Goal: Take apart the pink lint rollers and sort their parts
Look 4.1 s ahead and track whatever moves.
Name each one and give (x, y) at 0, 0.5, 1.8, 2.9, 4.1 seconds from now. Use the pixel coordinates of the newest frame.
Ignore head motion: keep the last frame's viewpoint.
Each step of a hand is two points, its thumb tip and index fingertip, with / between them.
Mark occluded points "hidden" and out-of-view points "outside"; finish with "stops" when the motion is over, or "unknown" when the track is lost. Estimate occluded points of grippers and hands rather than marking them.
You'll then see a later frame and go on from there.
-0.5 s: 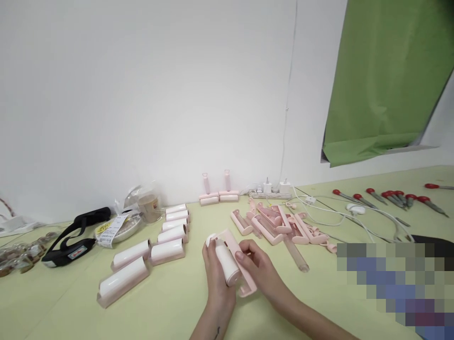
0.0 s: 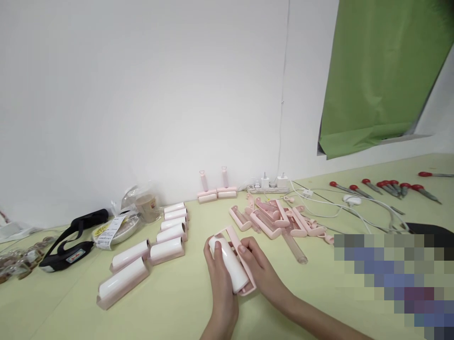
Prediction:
white lint roll: (231, 265) (230, 281) (232, 276) (246, 268) (250, 282)
pink roller frame: (242, 259) (243, 287) (245, 276) (240, 254) (250, 269)
clear roller cover: (226, 250) (226, 250) hidden (249, 282) (251, 288)
left hand: (221, 241)/(217, 236) (245, 292)/(238, 253) (228, 264)/(207, 229) (237, 286)/(231, 258) (234, 285)/(228, 249)
right hand: (240, 246)/(240, 256) (248, 272)/(244, 266) (244, 264)/(235, 247) (242, 259)/(234, 249) (259, 227)/(259, 225)

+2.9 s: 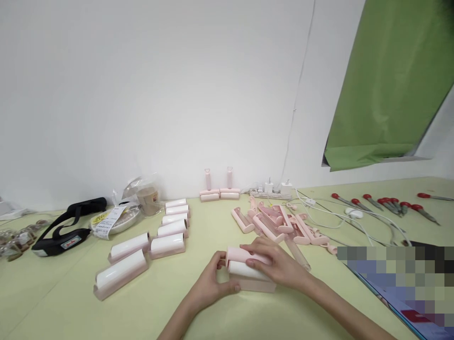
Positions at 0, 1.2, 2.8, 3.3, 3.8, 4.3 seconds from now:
white lint roll: (249, 270) (252, 284) stops
pink roller frame: (245, 255) (255, 271) stops
translucent pink handle tube: hidden (263, 216) hidden (247, 253) (249, 248) (248, 250)
pink heart-shaped handle cap: (333, 249) (333, 249) (333, 249) (330, 248) (328, 247) (260, 227)
left hand: (239, 287)/(233, 259) (236, 286)/(231, 249) (238, 292)/(234, 263) (236, 293)/(223, 245) (268, 240)/(255, 254) (264, 241)/(254, 254)
right hand: (248, 260)/(239, 249) (263, 230)/(263, 229) unknown

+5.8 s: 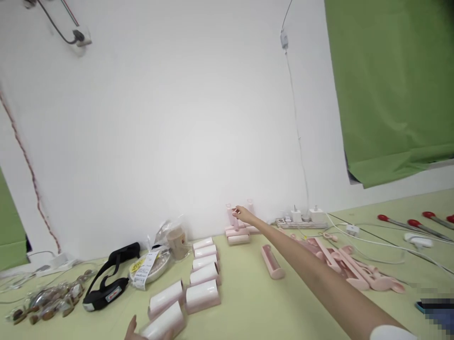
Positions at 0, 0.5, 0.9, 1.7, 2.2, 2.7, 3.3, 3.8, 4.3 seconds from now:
white lint roll: (162, 323) (194, 320) (297, 297) (312, 310) (306, 336) (278, 295) (292, 301) (302, 316) (321, 280)
clear roller cover: (168, 331) (196, 334) (288, 301) (286, 307) stops
right hand: (230, 211)/(230, 208) (255, 270)/(247, 263) (295, 283)/(278, 304) (302, 312)/(296, 314) outside (304, 282)/(286, 290) (309, 280)/(292, 279) (315, 314)/(283, 284) (320, 289)/(309, 256)

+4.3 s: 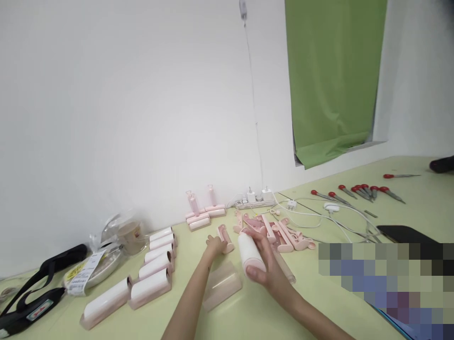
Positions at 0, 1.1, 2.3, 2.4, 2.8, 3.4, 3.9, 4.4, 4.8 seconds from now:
white lint roll: (250, 255) (233, 281) (213, 274) (212, 280) (208, 292) (213, 305) (213, 307) (202, 285) (208, 275)
pink roller frame: hidden (227, 291) (220, 293) (241, 284) (236, 300) (239, 327) (240, 330) (230, 289) (235, 275)
right hand: (246, 265)/(246, 235) (244, 321)/(233, 254) (238, 281)/(236, 280) (233, 301)/(240, 284) (235, 292)/(242, 283) (241, 323)/(261, 303) (236, 318)/(264, 306) (235, 311)/(235, 263) (232, 286)/(233, 260)

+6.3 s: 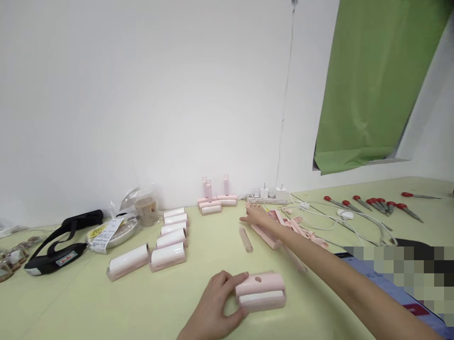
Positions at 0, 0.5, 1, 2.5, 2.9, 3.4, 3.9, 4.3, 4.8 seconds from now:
translucent pink handle tube: (245, 240) (245, 243) (259, 255) (247, 259) (247, 253) (246, 258) (246, 256) (247, 257) (248, 260)
pink heart-shaped handle cap: hidden hidden hidden hidden (257, 220) (248, 236) (248, 236) (250, 238) (252, 244)
left hand: (241, 312)/(243, 274) (238, 311)/(239, 278) (237, 303)/(234, 271) (255, 260)/(234, 226) (262, 247)/(251, 257) (256, 258)/(252, 263) (255, 258)/(251, 266) (258, 251)/(254, 256) (259, 262)/(257, 262)
right hand: (243, 213)/(243, 208) (248, 239)/(241, 237) (253, 260)/(257, 264) (287, 225)/(283, 225) (262, 218)/(257, 218) (249, 249)/(246, 238) (246, 247)/(248, 243) (243, 237)/(236, 248) (241, 247)/(235, 250)

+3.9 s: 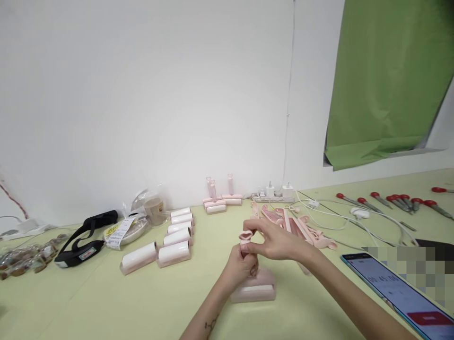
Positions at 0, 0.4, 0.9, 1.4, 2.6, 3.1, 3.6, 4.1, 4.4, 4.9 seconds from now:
white lint roll: (254, 291) (254, 291) (254, 291) (256, 296) (237, 205) (233, 207) stops
clear roller cover: (254, 297) (254, 297) (254, 297) (256, 303) (237, 209) stops
pink roller frame: (260, 279) (260, 279) (260, 279) (259, 284) (236, 199) (233, 202) stops
translucent pink handle tube: (247, 256) (248, 257) (249, 260) (250, 262) (234, 188) stops
pink heart-shaped handle cap: (245, 237) (248, 239) (249, 244) (248, 236) (231, 177) stops
white lint roll: (174, 251) (174, 251) (174, 251) (174, 251) (175, 252) (177, 255) (226, 251) (249, 262) (253, 262) (257, 248)
clear roller cover: (175, 260) (175, 260) (175, 260) (175, 260) (177, 259) (179, 262) (225, 258) (251, 260) (248, 248) (217, 245)
left hand: (257, 258)/(252, 265) (259, 251)/(255, 256) (261, 262)/(258, 262) (241, 242)/(252, 266) (177, 248)/(168, 239) (170, 264)/(167, 254) (217, 237)/(208, 243) (250, 238)/(238, 253) (244, 231)/(239, 255) (211, 241)/(210, 240)
right hand: (245, 247)/(248, 243) (242, 237)/(236, 247) (241, 247)/(235, 249) (238, 246)/(220, 251) (242, 206)/(242, 199) (237, 205)/(236, 194) (243, 242)/(233, 243) (250, 241)/(231, 253) (255, 242)/(236, 253) (260, 238)/(246, 244)

